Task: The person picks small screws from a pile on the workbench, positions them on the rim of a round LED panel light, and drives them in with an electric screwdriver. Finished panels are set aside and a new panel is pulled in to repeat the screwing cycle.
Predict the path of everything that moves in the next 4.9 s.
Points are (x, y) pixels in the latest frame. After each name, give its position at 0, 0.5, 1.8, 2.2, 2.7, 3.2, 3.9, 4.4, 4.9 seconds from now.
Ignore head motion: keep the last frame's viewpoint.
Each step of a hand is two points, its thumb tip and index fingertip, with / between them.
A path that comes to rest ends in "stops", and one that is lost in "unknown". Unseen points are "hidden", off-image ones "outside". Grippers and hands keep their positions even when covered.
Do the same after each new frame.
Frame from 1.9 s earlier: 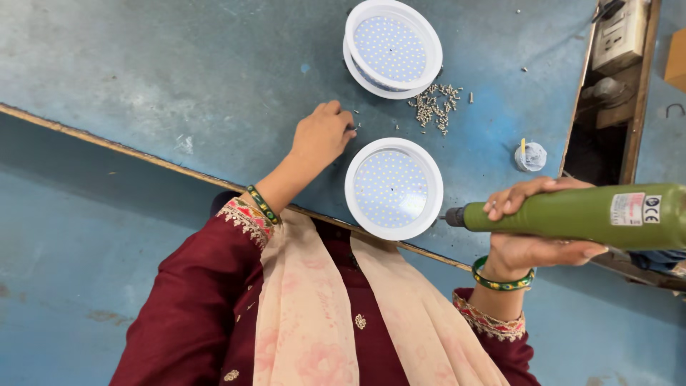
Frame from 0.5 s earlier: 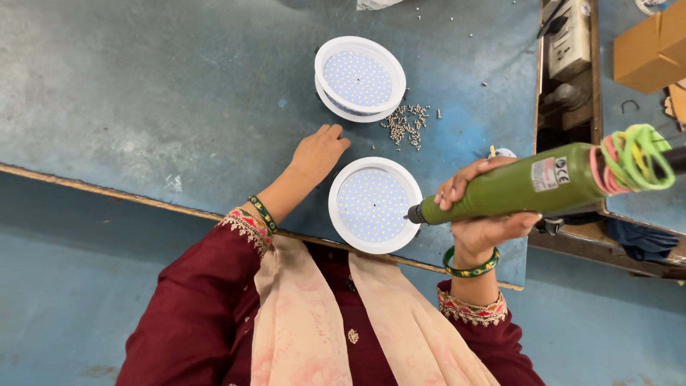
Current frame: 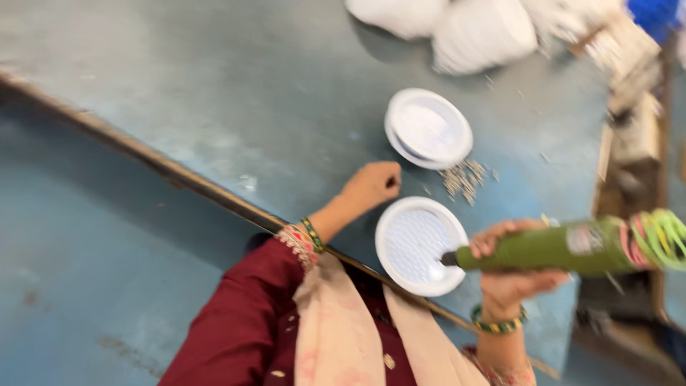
green electric screwdriver: (557, 248) (556, 234) (530, 199) (513, 198) (512, 191) (505, 189) (523, 197) (519, 204) (525, 213)
small metal screw: hidden (419, 228) (420, 214) (416, 218) (420, 218) (419, 219) (420, 220) (416, 218) hidden
left hand: (396, 187)/(392, 182) (409, 217)/(415, 215) (422, 218)/(440, 194) (417, 218)/(435, 198) (417, 210)/(417, 198) (417, 205)/(408, 210) (416, 208)/(406, 214) (416, 203)/(407, 211) (417, 202)/(408, 210)
right hand: (570, 287)/(513, 237) (613, 286)/(526, 221) (544, 234)/(500, 186) (525, 227)/(483, 187) (526, 217)/(480, 181) (521, 216)/(472, 183) (540, 231)/(484, 191) (531, 237)/(482, 193) (530, 242)/(497, 194)

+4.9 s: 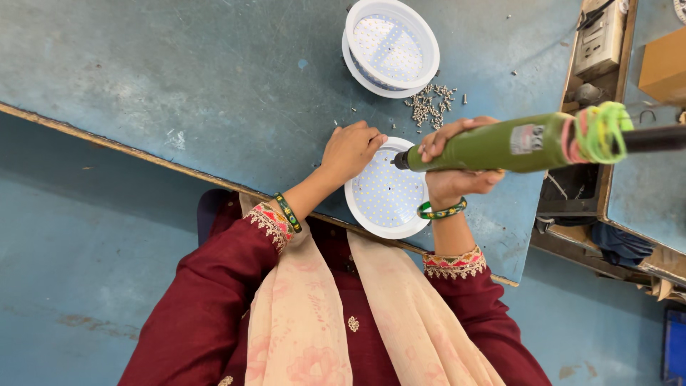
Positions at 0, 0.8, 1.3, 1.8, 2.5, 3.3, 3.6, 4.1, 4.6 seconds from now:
green electric screwdriver: (498, 146) (484, 151) (504, 140) (508, 126) (508, 124) (492, 117) (488, 115) (485, 119) (488, 121)
left hand: (384, 138)/(374, 147) (387, 134)/(379, 143) (388, 136)/(382, 141) (384, 136)/(381, 134) (384, 133)/(381, 131) (384, 134)/(382, 138) (384, 136)/(381, 139) (384, 139)/(378, 146) (384, 142)/(379, 148)
right hand: (504, 177)/(470, 125) (487, 185)/(457, 130) (508, 171)/(474, 121) (521, 157)/(478, 112) (522, 157)/(474, 110) (506, 148)/(461, 106) (502, 146)/(457, 105) (499, 150)/(451, 111) (504, 154)/(451, 115)

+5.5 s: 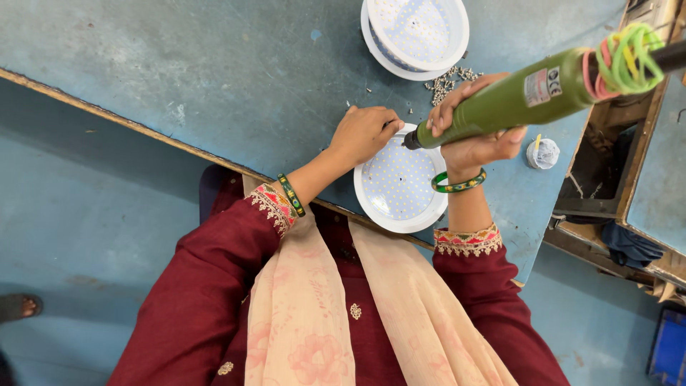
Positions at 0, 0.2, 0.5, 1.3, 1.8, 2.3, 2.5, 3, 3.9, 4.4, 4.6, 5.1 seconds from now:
green electric screwdriver: (511, 101) (513, 104) (512, 108) (508, 106) (506, 104) (580, 160) (588, 182) (585, 211) (575, 220) (525, 247) (515, 249) (507, 249)
small metal screw: (369, 90) (369, 90) (369, 90) (369, 90) (369, 90) (364, 91) (362, 92) (376, 121) (407, 191) (396, 211) (395, 208) (396, 216)
left hand: (400, 124)/(394, 130) (399, 125)/(394, 131) (399, 124)/(392, 130) (397, 124)/(391, 129) (396, 125)/(392, 131) (374, 105)/(370, 105) (357, 88)/(356, 85) (391, 151)/(387, 146) (398, 184)/(398, 181) (388, 205)/(389, 203) (386, 199)/(389, 201) (395, 192)/(400, 186)
right hand: (527, 131)/(474, 96) (523, 133)/(475, 95) (521, 139)/(475, 98) (518, 137)/(471, 97) (518, 133)/(467, 97) (600, 210)/(533, 140) (615, 235)/(548, 161) (647, 274)/(554, 184) (613, 274)/(533, 187) (533, 287)/(485, 212) (518, 288)/(478, 213) (508, 288)/(473, 214)

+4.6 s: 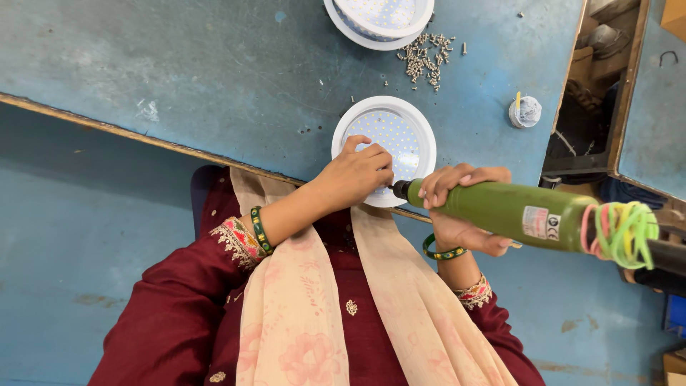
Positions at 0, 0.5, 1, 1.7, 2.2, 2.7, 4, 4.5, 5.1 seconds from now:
green electric screwdriver: (509, 211) (501, 212) (518, 199) (514, 209) (524, 214) (558, 217) (563, 223) (552, 212) (542, 216)
round white LED panel: (384, 151) (389, 151) (396, 151) (404, 153) (405, 156) (406, 156) (409, 155) stops
left hand: (379, 182)/(383, 184) (387, 174)/(391, 168) (379, 115)/(376, 104) (386, 111)/(379, 111) (386, 115)/(379, 115) (387, 117)/(380, 117) (390, 114)/(381, 114) stops
right hand: (516, 248)/(470, 181) (506, 250)/(464, 183) (527, 238)/(479, 172) (511, 244)/(477, 179) (544, 253)/(479, 187) (565, 258)/(510, 186) (572, 264)/(512, 189) (571, 256)/(495, 187) (558, 258)/(488, 187)

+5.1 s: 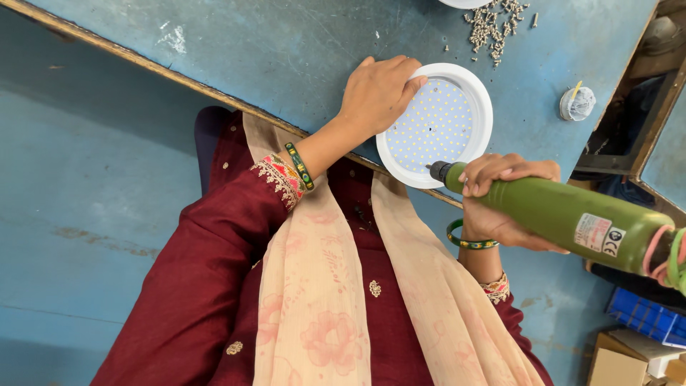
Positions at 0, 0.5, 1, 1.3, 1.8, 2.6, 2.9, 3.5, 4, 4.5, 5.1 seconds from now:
green electric screwdriver: (563, 214) (572, 219) (547, 241) (541, 228) (583, 135) (574, 93) (563, 91) (544, 123) (551, 118) (553, 115) (562, 114)
left hand: (423, 78)/(411, 79) (425, 80)/(414, 79) (423, 92)/(414, 87) (418, 88)/(411, 80) (408, 84)/(411, 74) (407, 97)/(412, 82) (406, 89)/(411, 75) (419, 66)/(414, 60) (428, 65)/(423, 61) (431, 66)/(426, 62) (433, 68)/(428, 64)
right hand: (569, 257)/(513, 176) (568, 257)/(520, 179) (539, 277)/(503, 195) (531, 266)/(496, 186) (600, 182)/(554, 107) (590, 137)/(542, 68) (567, 132)/(529, 60) (552, 168)/(491, 96) (560, 161)/(500, 92) (565, 160)/(498, 92) (573, 160)/(498, 93)

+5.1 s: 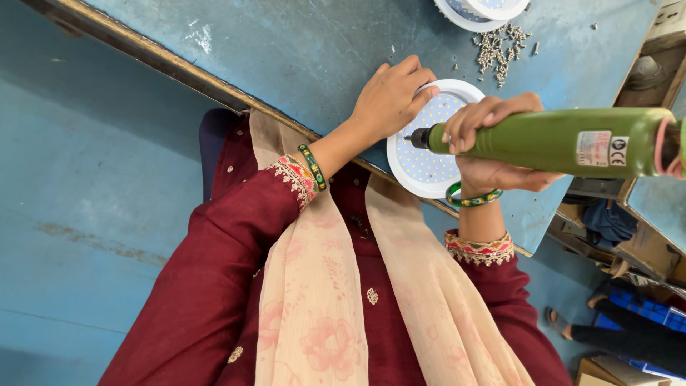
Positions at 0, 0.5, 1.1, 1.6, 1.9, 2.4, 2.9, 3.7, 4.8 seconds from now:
green electric screwdriver: (557, 140) (536, 153) (598, 178) (589, 173) (582, 168) (571, 189) (629, 173) (580, 148) outside
round white LED panel: (441, 138) (440, 135) (426, 139) (427, 141) (428, 145) (425, 145) (391, 134) hidden hidden
round white LED panel: (488, 4) (488, 4) (488, 4) (488, 4) (488, 4) (488, 4) (488, 4) (488, 4) outside
left hand: (435, 91)/(430, 86) (435, 87)/(431, 82) (410, 94)/(406, 88) (408, 101)/(406, 91) (406, 107)/(406, 98) (397, 112)/(399, 102) (367, 85)/(362, 78) outside outside
right hand: (567, 184)/(498, 118) (540, 193)/(485, 122) (622, 226)/(576, 157) (609, 217)/(572, 144) (572, 162)/(581, 141) (521, 143)/(543, 151) (576, 145)/(604, 145) (548, 125)/(508, 127) (590, 186)/(626, 177)

